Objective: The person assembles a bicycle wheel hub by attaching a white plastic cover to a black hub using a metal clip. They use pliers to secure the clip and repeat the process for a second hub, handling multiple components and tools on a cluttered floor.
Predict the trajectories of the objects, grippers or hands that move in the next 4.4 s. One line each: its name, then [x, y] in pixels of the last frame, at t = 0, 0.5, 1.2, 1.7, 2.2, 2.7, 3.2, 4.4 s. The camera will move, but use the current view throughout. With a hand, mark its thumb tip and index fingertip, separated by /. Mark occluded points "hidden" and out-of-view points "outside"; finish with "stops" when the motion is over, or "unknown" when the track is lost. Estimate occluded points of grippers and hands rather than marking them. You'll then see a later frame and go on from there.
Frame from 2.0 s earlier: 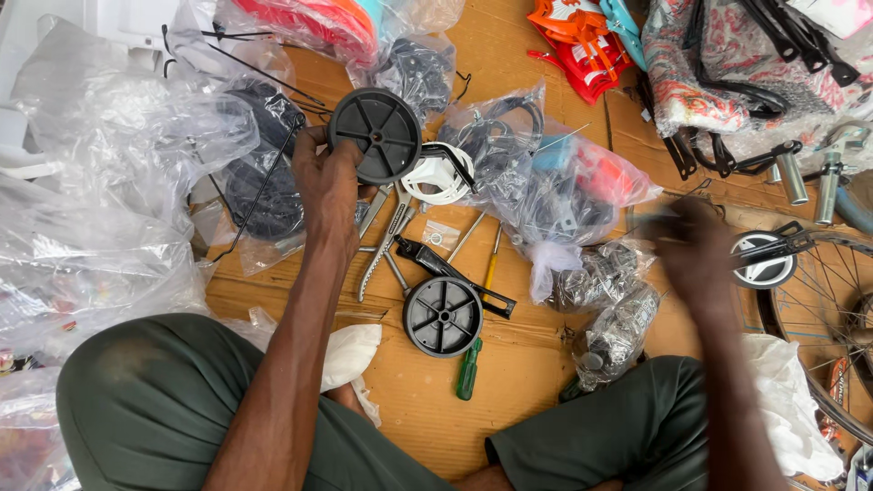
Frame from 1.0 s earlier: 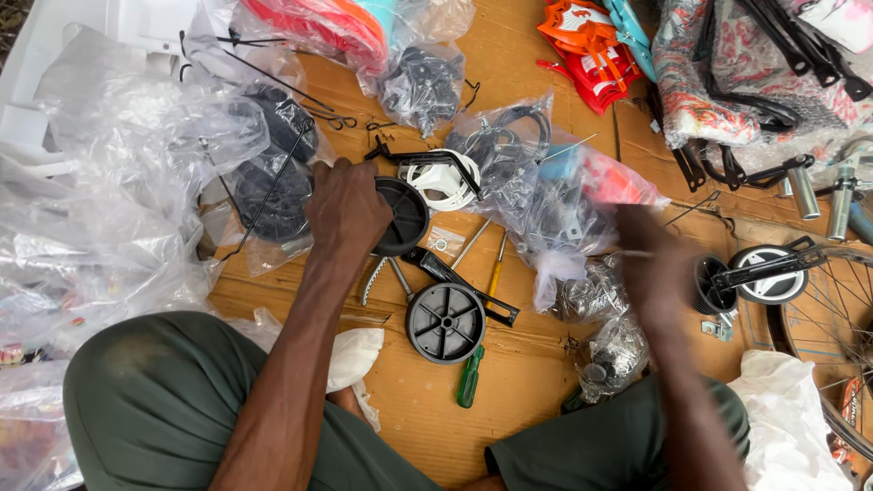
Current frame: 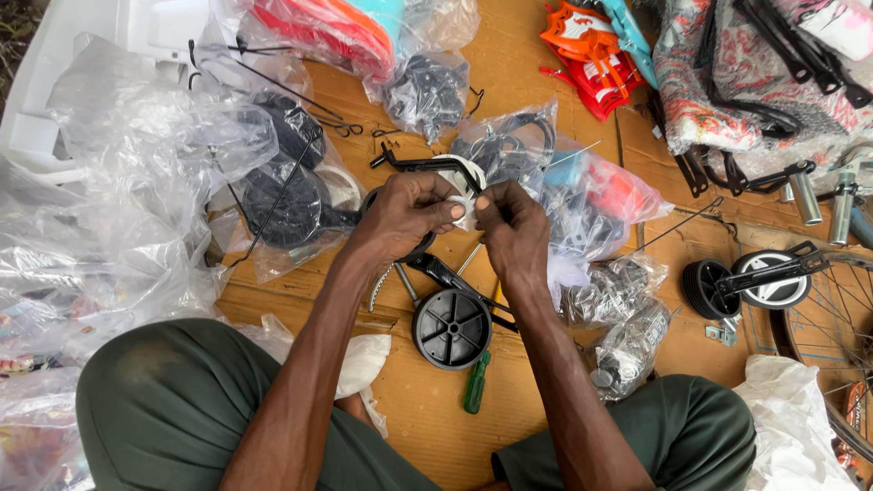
small clear hardware packet: [464, 211] [442, 192] [465, 221] [453, 203] [450, 213] [460, 223] [457, 203] [460, 199]
left hand: [464, 210]/[457, 207] [435, 186]/[438, 180] [466, 223]/[460, 192] [445, 190]/[444, 192] [452, 197]/[450, 206] [462, 212]/[452, 222] [454, 200]/[442, 211] [459, 202]/[444, 201]
right hand: [479, 202]/[479, 207] [483, 229]/[489, 225] [479, 210]/[476, 213] [458, 216]/[466, 197] [459, 210]/[465, 201] [478, 210]/[474, 211] [469, 211]/[465, 211] [468, 206]/[464, 204]

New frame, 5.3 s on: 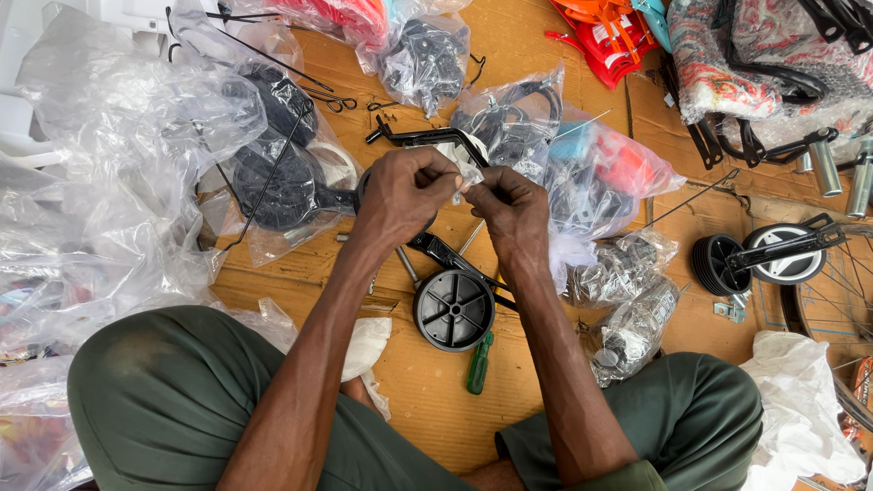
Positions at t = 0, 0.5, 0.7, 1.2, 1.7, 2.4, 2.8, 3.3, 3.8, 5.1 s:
small clear hardware packet: [465, 177] [455, 169] [458, 163] [477, 221] [467, 216] [464, 212] [460, 217] [465, 219] [460, 228] hidden
left hand: [456, 184]/[452, 183] [442, 168]/[434, 166] [439, 162]/[441, 163] [423, 174]/[424, 175] [444, 210]/[449, 196] [435, 211]/[444, 203] [438, 216]/[444, 204] [403, 139]/[406, 139] [431, 167]/[431, 171] [350, 90]/[370, 120]
right hand: [463, 187]/[469, 184] [466, 189]/[468, 187] [483, 179]/[476, 181] [494, 217]/[486, 196] [479, 211]/[478, 198] [478, 204]/[478, 200] [468, 208]/[472, 202] [479, 206]/[482, 206] [468, 217]/[479, 221] [471, 163]/[481, 140]

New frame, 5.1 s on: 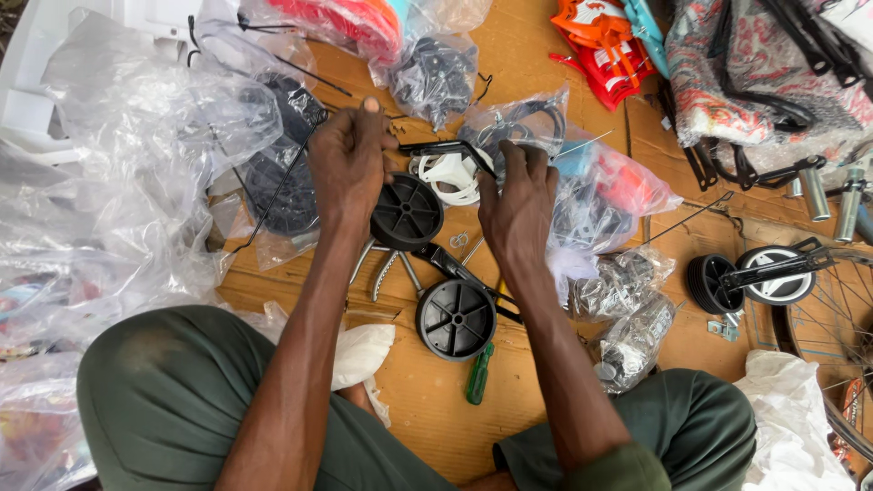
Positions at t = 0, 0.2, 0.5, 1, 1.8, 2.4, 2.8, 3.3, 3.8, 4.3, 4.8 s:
black plastic wheel: [405, 211] [405, 211] [405, 211] [460, 182] [469, 139] [406, 98] [435, 135] [450, 161] [443, 148] [444, 141] [455, 162]
black metal wheel bracket: [439, 147] [444, 145] [345, 93] [400, 95] hidden hidden hidden [334, 235] [334, 224] [328, 201] [329, 198]
small metal washer: [461, 239] [461, 239] [461, 239] [461, 239] [461, 239] [461, 239] [468, 208] [476, 167] [454, 148] [454, 145] [462, 170]
left hand: [373, 102]/[390, 130] [391, 117]/[407, 149] [388, 104]/[390, 98] [417, 114]/[412, 108] [436, 183]/[456, 165] [422, 124]/[422, 124] [449, 155]/[429, 167] [459, 193]/[433, 189] [453, 178]/[433, 169] [454, 170]/[435, 161] [464, 188]/[440, 187]
right hand: [484, 175]/[494, 153] [492, 151]/[500, 149] [454, 178]/[458, 171] [483, 174]/[487, 165] [461, 182]/[482, 131] [487, 236]/[479, 240] [463, 239]/[463, 237] [483, 174]/[489, 166] [479, 189]/[480, 183] [467, 234]/[462, 233] [489, 165]/[487, 153]

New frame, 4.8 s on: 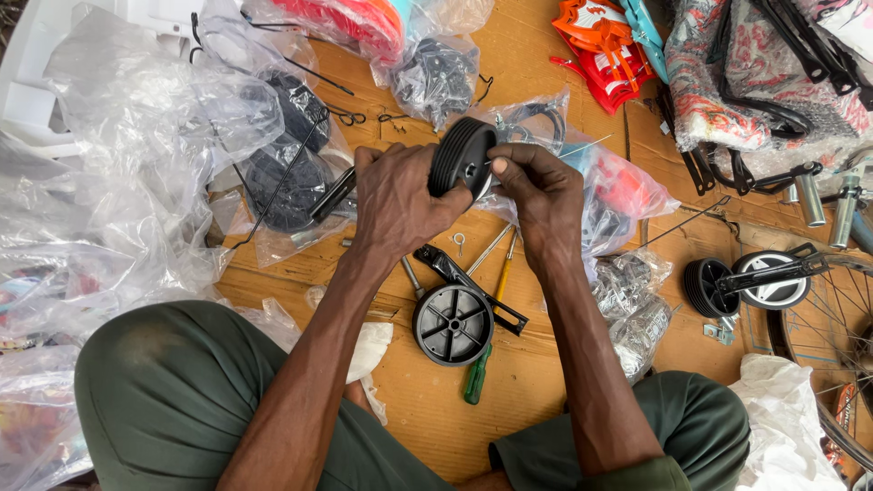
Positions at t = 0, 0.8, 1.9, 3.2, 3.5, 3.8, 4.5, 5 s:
black plastic wheel: [464, 162] [466, 173] [459, 180] [405, 95] [422, 132] [440, 138] [411, 117] [440, 155]
black metal wheel bracket: [334, 195] [338, 190] [329, 183] [370, 209] [373, 212] [345, 201] [276, 174] [286, 152]
silver slip-joint pliers: [388, 268] [388, 268] [388, 268] [388, 268] [387, 247] [434, 239] [543, 211] [511, 248]
small metal washer: [469, 170] [474, 180] [468, 184] [411, 98] [423, 132] [443, 142] [418, 122] [444, 165]
metal cotter pin: [486, 164] [477, 173] [471, 175] [399, 83] [418, 118] [440, 126] [415, 109] [447, 155]
left hand: [469, 189]/[445, 187] [477, 192]/[449, 196] [457, 192]/[435, 201] [394, 117]/[398, 104] [399, 128]/[410, 136] [423, 143]/[422, 153] [418, 138]/[402, 118] [443, 195]/[429, 161]
right hand: [495, 165]/[493, 153] [484, 168]/[486, 160] [478, 176]/[476, 163] [404, 222]/[422, 195] [363, 253]/[408, 191] [420, 236]/[437, 192] [520, 191]/[503, 169] [517, 255]/[480, 243]

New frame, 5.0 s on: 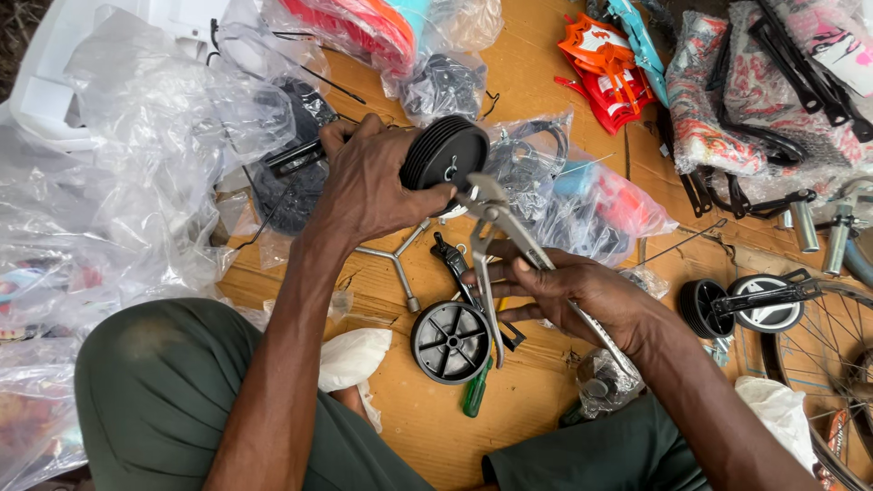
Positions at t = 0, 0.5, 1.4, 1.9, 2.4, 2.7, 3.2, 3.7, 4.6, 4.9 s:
black plastic wheel: [446, 164] [452, 175] [453, 189] [447, 153] [458, 123] [450, 120] [433, 123] [443, 135] [447, 132] [457, 149]
black metal wheel bracket: [297, 157] [308, 153] [323, 159] [313, 181] [350, 201] [370, 212] [403, 230] hidden hidden hidden
silver slip-joint pliers: [516, 252] [514, 248] [512, 264] [517, 245] [526, 240] [520, 238] [488, 238] [475, 231] [480, 243] [497, 243]
small metal washer: [450, 173] [456, 185] [455, 167] [455, 157] [463, 134] [454, 127] [437, 125] [447, 137] [450, 137] [459, 153]
metal cotter pin: [453, 164] [459, 181] hidden hidden [468, 138] [460, 130] [444, 128] [444, 130] [443, 136] [454, 149]
left hand: [448, 202]/[434, 169] [447, 217]/[427, 189] [453, 232]/[427, 215] [458, 187]/[445, 156] [455, 164]/[445, 115] [454, 157]/[439, 114] [431, 152]/[434, 132] [449, 167]/[447, 132] [444, 169]/[447, 133] [450, 178]/[440, 126]
right hand: [520, 260]/[482, 249] [514, 261]/[483, 254] [507, 267]/[483, 266] [508, 246]/[483, 244] [516, 233]/[486, 241] [510, 230]/[481, 237] [496, 210]/[473, 208] [489, 201]/[469, 197] [467, 221]/[458, 222] [480, 226]/[471, 227]

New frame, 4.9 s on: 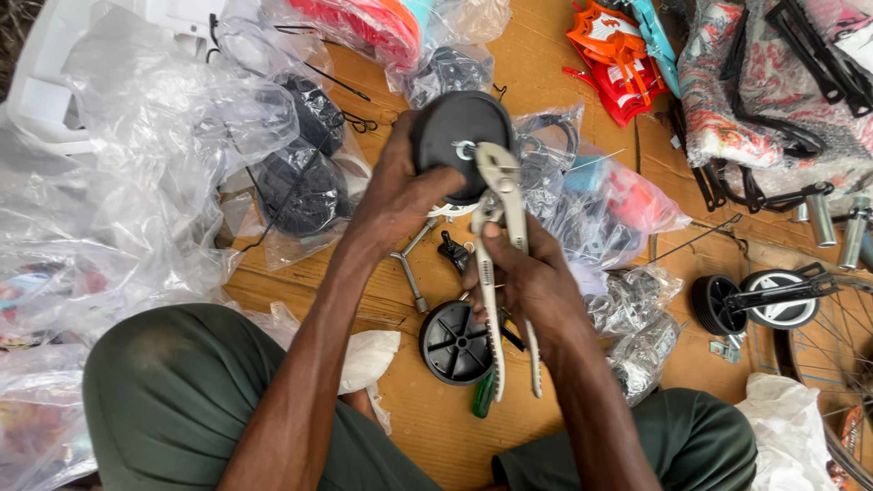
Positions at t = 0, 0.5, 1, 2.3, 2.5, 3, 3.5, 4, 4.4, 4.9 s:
black plastic wheel: [462, 146] [472, 180] [479, 184] [456, 163] [454, 168] [460, 170] [459, 175] [461, 188] stops
black metal wheel bracket: hidden [353, 211] [357, 213] [412, 223] [411, 233] hidden hidden hidden [339, 247] hidden
silver slip-joint pliers: [505, 245] [502, 302] [494, 310] stops
small metal washer: [465, 150] [473, 191] hidden [456, 163] [454, 168] [461, 172] [462, 177] [464, 187] stops
metal cotter pin: [460, 146] [472, 187] hidden [500, 158] [473, 164] [466, 176] [465, 182] [466, 197] stops
left hand: [455, 176]/[445, 122] [468, 205]/[450, 182] [473, 213]/[457, 194] [440, 157]/[453, 164] [437, 154]/[451, 165] [447, 165]/[447, 172] [450, 177]/[449, 189] [450, 188]/[450, 197] stops
right hand: [487, 225]/[477, 226] [491, 294]/[500, 291] [487, 201]/[491, 191] [507, 171]/[508, 160] [485, 180]/[487, 174] [484, 187]/[484, 180] [475, 191]/[483, 184] [478, 209]/[484, 195] [477, 218]/[482, 206] [480, 211]/[484, 201]

